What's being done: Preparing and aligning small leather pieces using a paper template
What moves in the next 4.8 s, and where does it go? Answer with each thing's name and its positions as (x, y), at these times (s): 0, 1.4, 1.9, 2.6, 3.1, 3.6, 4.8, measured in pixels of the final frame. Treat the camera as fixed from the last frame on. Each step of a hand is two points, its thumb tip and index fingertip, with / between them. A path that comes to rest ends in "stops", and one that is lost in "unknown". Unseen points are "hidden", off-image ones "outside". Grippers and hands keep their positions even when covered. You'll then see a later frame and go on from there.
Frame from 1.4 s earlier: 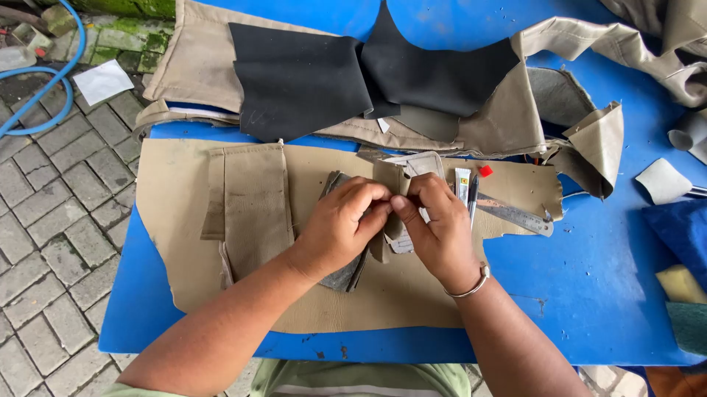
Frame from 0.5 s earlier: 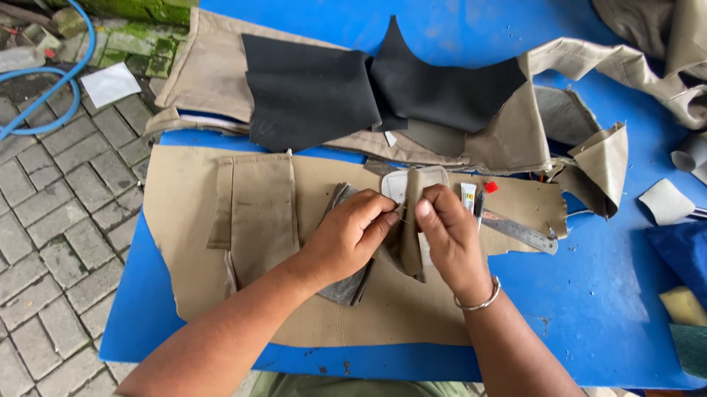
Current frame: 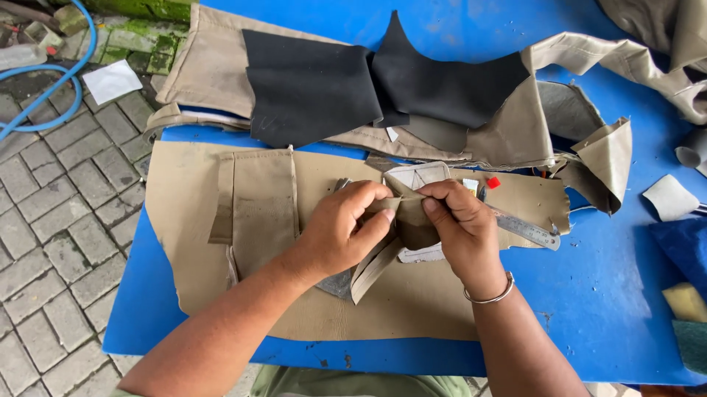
small tan stitched leather piece: (398, 232) (399, 243) (378, 245) (397, 224) (405, 223) (407, 213) (388, 243)
left hand: (390, 210)/(391, 200) (399, 210)/(394, 205) (363, 172)/(379, 186) (413, 224)/(401, 212) (406, 214)/(396, 200) (399, 215)/(398, 212) (393, 209)/(400, 207)
right hand: (426, 197)/(419, 193) (416, 199)/(408, 216) (419, 194)/(412, 210) (424, 199)/(426, 196) (412, 220)/(409, 205) (445, 187)/(433, 202) (415, 206)/(408, 204)

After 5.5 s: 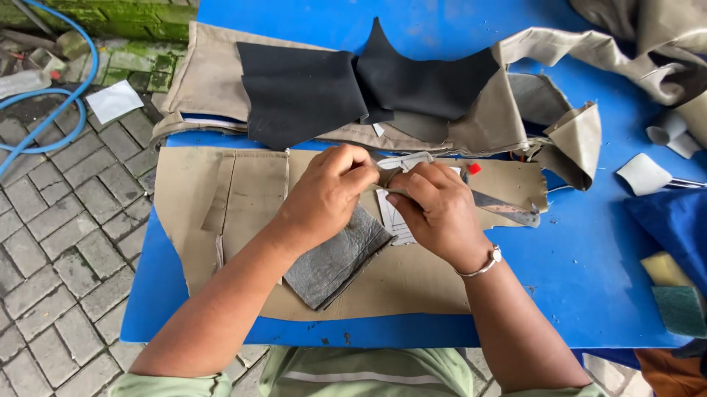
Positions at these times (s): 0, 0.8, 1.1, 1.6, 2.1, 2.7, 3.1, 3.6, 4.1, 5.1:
small tan stitched leather piece: (387, 179) (361, 203) (358, 225) (365, 237) (370, 211) (396, 147) (395, 152) (386, 179) (405, 176) (401, 178)
left hand: (362, 184)/(374, 175) (381, 183)/(385, 179) (380, 202)/(384, 206) (385, 200)/(390, 191) (369, 178)/(368, 170) (375, 192)/(357, 155) (343, 188)/(345, 148) (384, 210)/(402, 165) (376, 182)/(374, 176) (386, 193)/(383, 186)
right hand: (390, 194)/(390, 185) (377, 205)/(380, 172) (388, 193)/(386, 189) (398, 185)/(396, 182) (394, 198)/(401, 179) (419, 167)/(440, 154) (419, 171)/(436, 159) (417, 196)/(407, 192) (412, 179)/(430, 151) (394, 194)/(400, 179)

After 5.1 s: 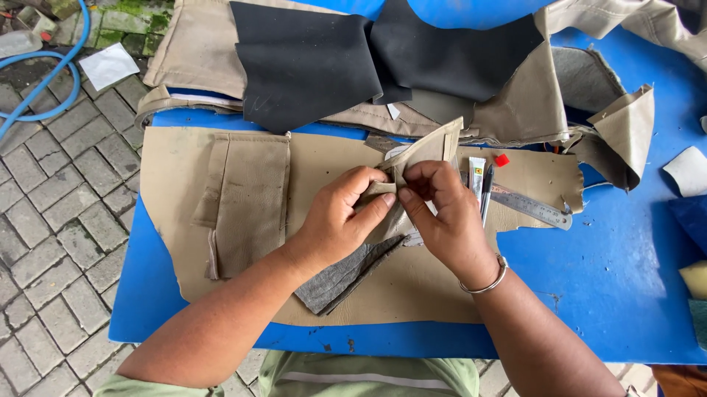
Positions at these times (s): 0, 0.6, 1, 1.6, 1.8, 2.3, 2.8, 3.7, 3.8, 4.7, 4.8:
small tan stitched leather piece: (411, 176) (384, 233) (388, 208) (390, 207) (389, 198) (394, 192) (395, 190) (398, 185) (398, 184) (388, 210) (392, 216)
left hand: (393, 195)/(390, 186) (394, 211)/(399, 202) (390, 191)/(389, 183) (389, 200)/(388, 183) (384, 197)/(385, 178) (377, 191)/(384, 173) (382, 188)/(375, 190) (383, 200)/(377, 204) (381, 207)/(375, 209) (382, 196)/(383, 168) (385, 203)/(391, 172)
right hand: (403, 193)/(410, 176) (408, 203)/(408, 200) (400, 195)/(403, 188) (407, 194)/(410, 196) (407, 202)/(411, 200) (402, 199)/(412, 172) (407, 193)/(412, 164) (407, 191)/(410, 163) (408, 191)/(411, 161) (404, 192)/(407, 166) (416, 184)/(401, 161)

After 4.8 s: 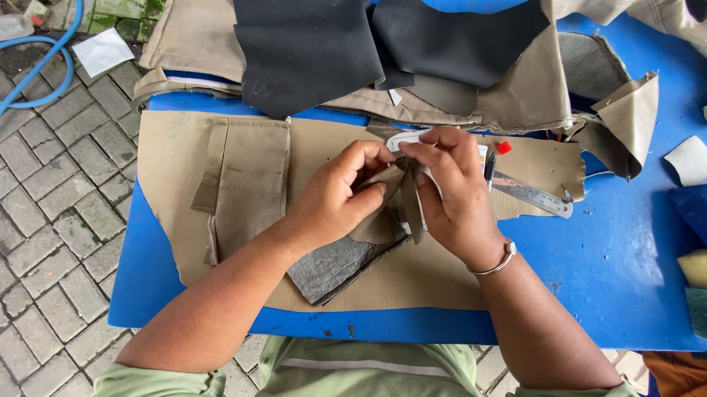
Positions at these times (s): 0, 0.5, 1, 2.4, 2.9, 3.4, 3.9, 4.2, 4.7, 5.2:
small tan stitched leather piece: (395, 201) (395, 208) (410, 169) (379, 215) (372, 221) (394, 209) (387, 210) (382, 234) (389, 188) (398, 232)
left hand: (389, 188)/(395, 156) (382, 179)/(389, 165) (389, 182)/(382, 178) (387, 166)/(390, 169) (387, 176)/(381, 150) (396, 188)/(395, 172) (390, 178)/(384, 176) (387, 183)/(383, 185) (405, 191)/(390, 148) (394, 181)/(385, 184)
right hand: (420, 169)/(405, 145) (404, 175)/(409, 171) (395, 183)/(409, 179) (401, 187)/(402, 193) (405, 186)/(400, 196) (402, 181)/(399, 187) (406, 175)/(403, 180) (404, 174)/(408, 177) (420, 168)/(422, 173) (408, 170)/(412, 175)

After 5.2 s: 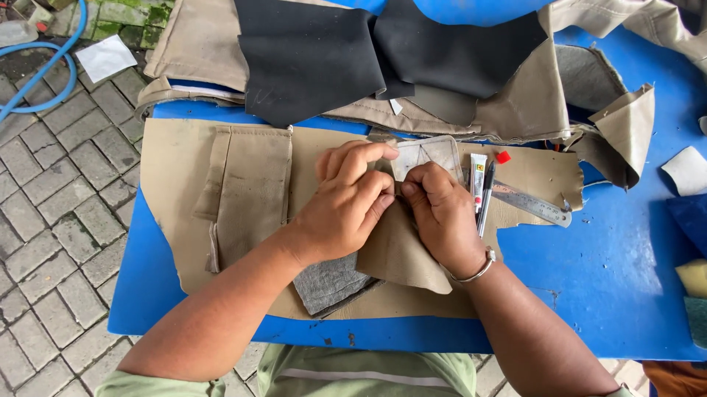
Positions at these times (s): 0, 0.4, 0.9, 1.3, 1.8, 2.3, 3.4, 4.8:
small tan stitched leather piece: (398, 243) (411, 202) (402, 193) (388, 185) (393, 163) (386, 188) (398, 172) (392, 177)
left hand: (394, 192)/(385, 194) (373, 197)/(368, 209) (394, 171)/(394, 164) (404, 175)/(385, 140) (383, 173)/(382, 142) (395, 186)/(387, 165) (368, 163)/(368, 150) (376, 177)/(377, 155)
right hand: (408, 181)/(411, 185) (435, 162)/(438, 164) (412, 175)/(415, 179) (402, 161)/(403, 166) (417, 158)/(416, 161) (405, 166)/(403, 165) (438, 208)/(426, 159) (429, 199)/(425, 165)

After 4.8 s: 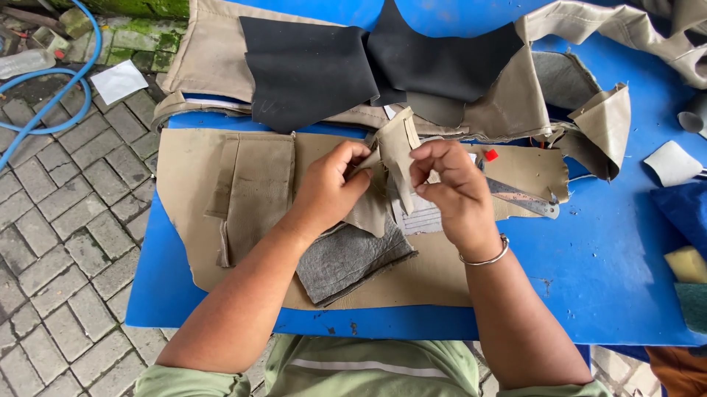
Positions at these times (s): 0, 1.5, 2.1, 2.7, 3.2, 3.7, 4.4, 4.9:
small tan stitched leather piece: (387, 171) (396, 198) (387, 216) (402, 204) (407, 159) (375, 153) (391, 186) (397, 182)
left hand: (373, 172)/(372, 152) (384, 178)/(367, 126) (385, 171)/(388, 166) (394, 179)/(397, 170) (394, 174)/(394, 176) (381, 169)/(382, 180) (377, 174)/(375, 150) (394, 176)/(380, 160)
right hand: (420, 188)/(415, 157) (408, 174)/(410, 167) (393, 175)/(402, 168) (412, 171)/(412, 170) (406, 169)/(405, 170) (403, 172)/(399, 162) (412, 167)/(413, 163) (403, 170)/(397, 160)

